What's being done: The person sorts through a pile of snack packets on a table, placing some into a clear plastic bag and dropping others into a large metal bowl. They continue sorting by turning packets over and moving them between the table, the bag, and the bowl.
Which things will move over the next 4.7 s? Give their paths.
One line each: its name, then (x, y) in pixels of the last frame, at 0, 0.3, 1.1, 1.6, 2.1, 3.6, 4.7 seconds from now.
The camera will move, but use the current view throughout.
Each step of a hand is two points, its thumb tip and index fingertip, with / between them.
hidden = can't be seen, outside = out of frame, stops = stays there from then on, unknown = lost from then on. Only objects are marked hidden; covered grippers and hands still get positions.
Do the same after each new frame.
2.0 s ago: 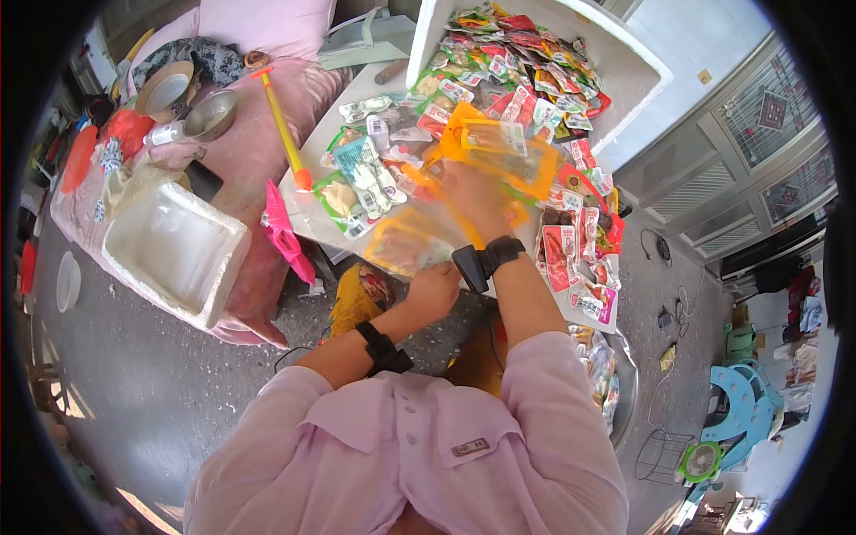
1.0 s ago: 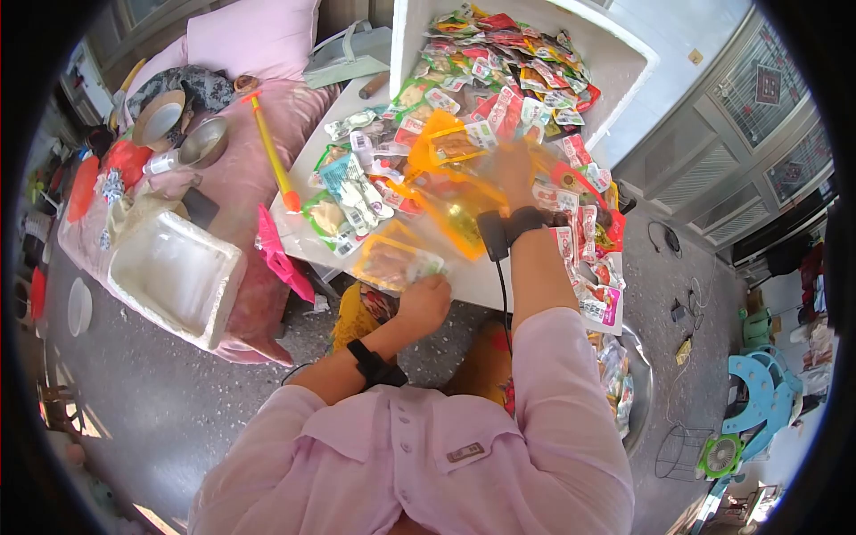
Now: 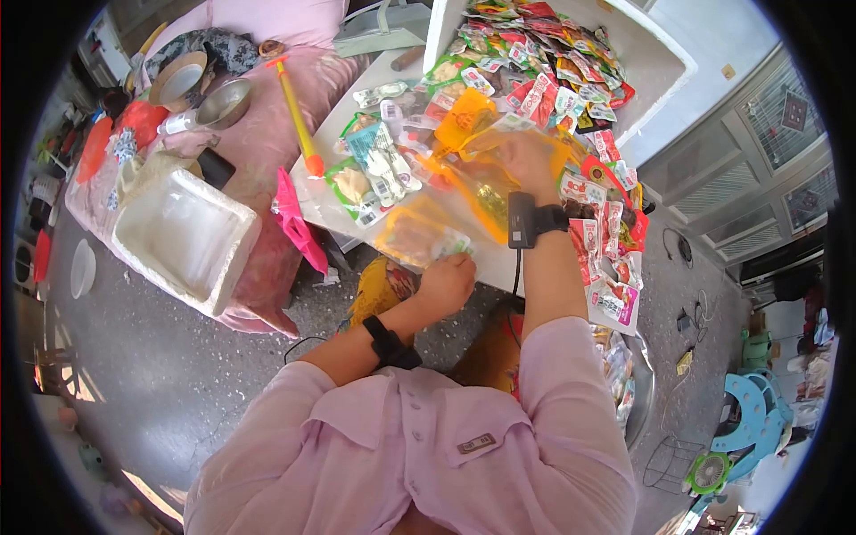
clear plastic bag holding orange snacks: (423, 234) (425, 236) (434, 249) (436, 249) (428, 240) (498, 375) (622, 371)
small orange packet with white label: (495, 139) (538, 243) (483, 273) (464, 258) hidden hidden hidden
left hand: (469, 278)/(468, 271) (468, 273)/(465, 270) (479, 285)/(475, 280) (474, 298)/(471, 293) (461, 288)/(462, 280) (444, 325)/(452, 324) (404, 318)/(408, 307)
right hand: (508, 144)/(509, 137) (550, 255)/(554, 244) (480, 287)/(478, 271) (482, 281)/(479, 281) (458, 268)/(453, 259) (526, 379)/(528, 373) (635, 375)/(635, 377)

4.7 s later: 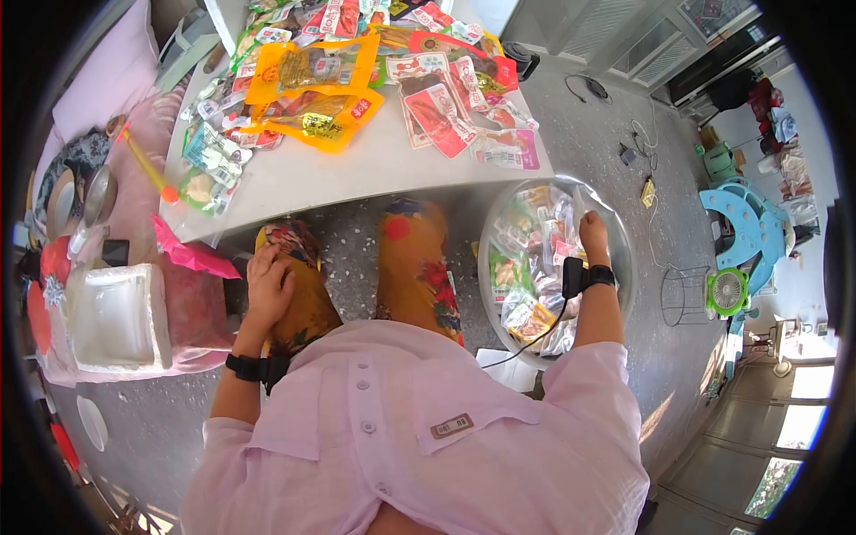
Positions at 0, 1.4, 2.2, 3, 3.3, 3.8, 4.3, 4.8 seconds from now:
clear plastic bag holding orange snacks: (567, 221) (538, 208) stops
large orange snack pouch: (316, 67) (310, 70) (307, 83) (291, 75) (362, 53) (642, 238) (600, 253) (606, 290)
large orange pouch with gold label: (314, 116) (314, 116) (308, 119) (297, 110) (381, 110) (614, 249) (571, 257) (548, 263)
left hand: (289, 275)/(287, 263) (270, 258)/(266, 250) (269, 260)/(265, 251) (267, 262)/(263, 251) (268, 261)/(264, 251) (272, 260)/(271, 250) stops
right hand: (583, 219)/(585, 221) (353, 91)/(353, 83) (348, 111)/(343, 109) (331, 89)/(333, 76) (481, 77)/(474, 59) (660, 262)/(660, 252) (593, 286)/(600, 283) (628, 299)/(623, 294)

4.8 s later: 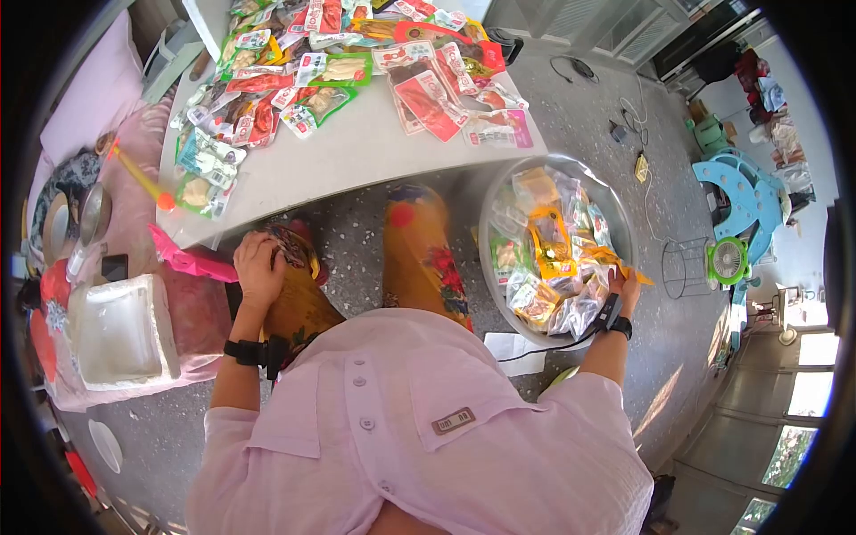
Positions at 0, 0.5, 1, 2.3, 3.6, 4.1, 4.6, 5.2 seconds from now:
large orange snack pouch: (609, 262) (574, 240) stops
white and red packet of dark meat: (415, 90) (415, 90) (409, 74) (412, 72) (559, 291) stops
small red snack packet: (432, 104) (432, 104) (423, 98) (353, 131) stops
large red snack pouch: (452, 45) (452, 45) (452, 45) (452, 45) (452, 45) (452, 45) (440, 34) (524, 9)
left hand: (277, 255)/(275, 245) (275, 253)/(271, 244) (271, 255)/(267, 245) (269, 252)/(263, 242) (271, 255)/(267, 243) (274, 244)/(269, 234) stops
right hand: (630, 271)/(625, 267) (600, 230)/(602, 230) (415, 110)/(425, 89) (435, 67)/(436, 70) (604, 279)/(608, 280) (531, 77)/(527, 80) (493, 61)/(491, 62) (594, 48)/(592, 46)

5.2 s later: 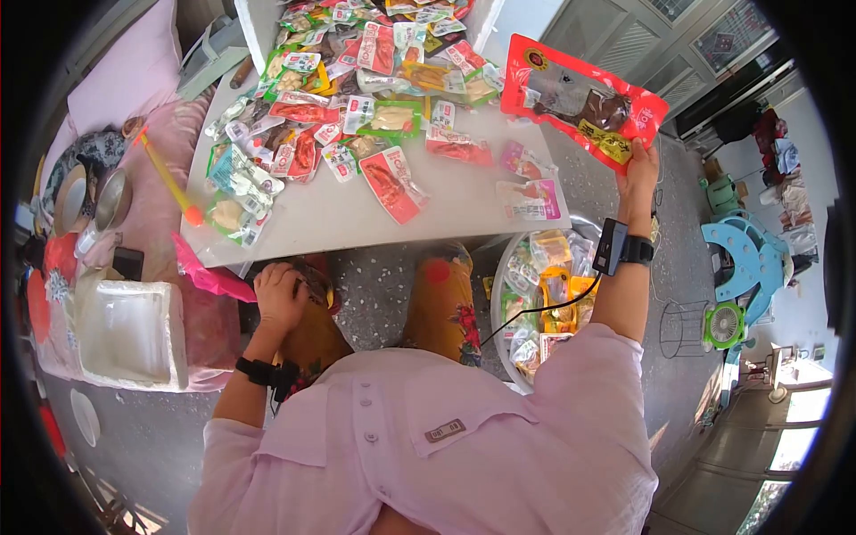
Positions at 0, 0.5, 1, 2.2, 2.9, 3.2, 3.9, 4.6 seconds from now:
large red snack pouch: (583, 103) (616, 283) (610, 273) (558, 299) stops
empty clear plastic bag: (231, 235) (231, 235) (231, 235) (231, 235) (249, 211) (251, 221) (130, 319) (133, 324)
green packet of pale snacks: (230, 218) (230, 218) (230, 218) (230, 218) (245, 203) (243, 208) (253, 209) (253, 209)
left hand: (300, 286)/(296, 275) (301, 289)/(298, 277) (304, 286)/(301, 275) (258, 271)/(236, 248) (304, 220)/(281, 199) (262, 244)/(245, 225) (143, 334)/(140, 332) (146, 339)/(145, 341)
right hand: (634, 138)/(632, 135) (640, 302)/(639, 300) (582, 273)/(579, 270) (427, 273)/(428, 265) stops

